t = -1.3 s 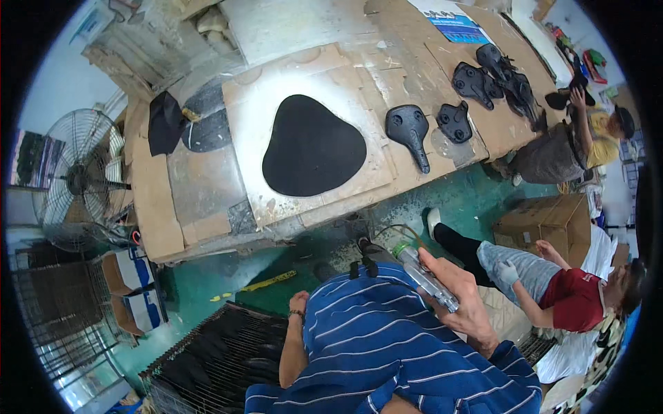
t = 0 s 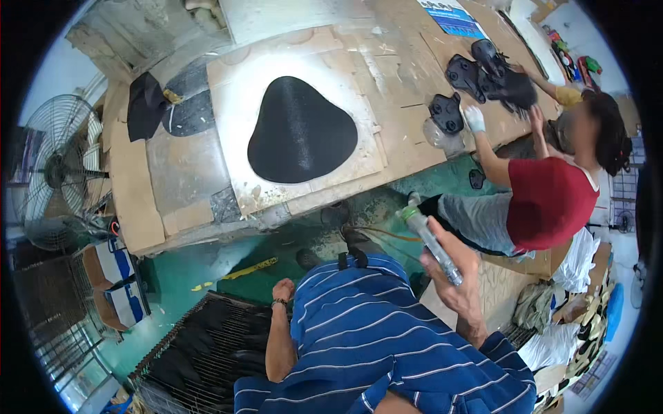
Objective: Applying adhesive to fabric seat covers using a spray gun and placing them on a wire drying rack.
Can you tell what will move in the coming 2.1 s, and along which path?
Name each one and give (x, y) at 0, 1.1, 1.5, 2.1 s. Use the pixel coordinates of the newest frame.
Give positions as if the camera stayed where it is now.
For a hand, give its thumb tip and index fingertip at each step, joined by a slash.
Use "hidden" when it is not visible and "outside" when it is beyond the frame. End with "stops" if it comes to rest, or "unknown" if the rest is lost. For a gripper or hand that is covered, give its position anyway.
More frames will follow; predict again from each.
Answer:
metal spray gun with green collar: (431, 242) (422, 230) (426, 252) (444, 246)
left hand: (290, 280)/(290, 277) (290, 281)/(293, 281) (266, 217)/(261, 211) (270, 179)/(254, 170)
right hand: (424, 263)/(431, 222) (423, 251)/(422, 208) (435, 272)/(425, 229) (446, 260)/(441, 221)

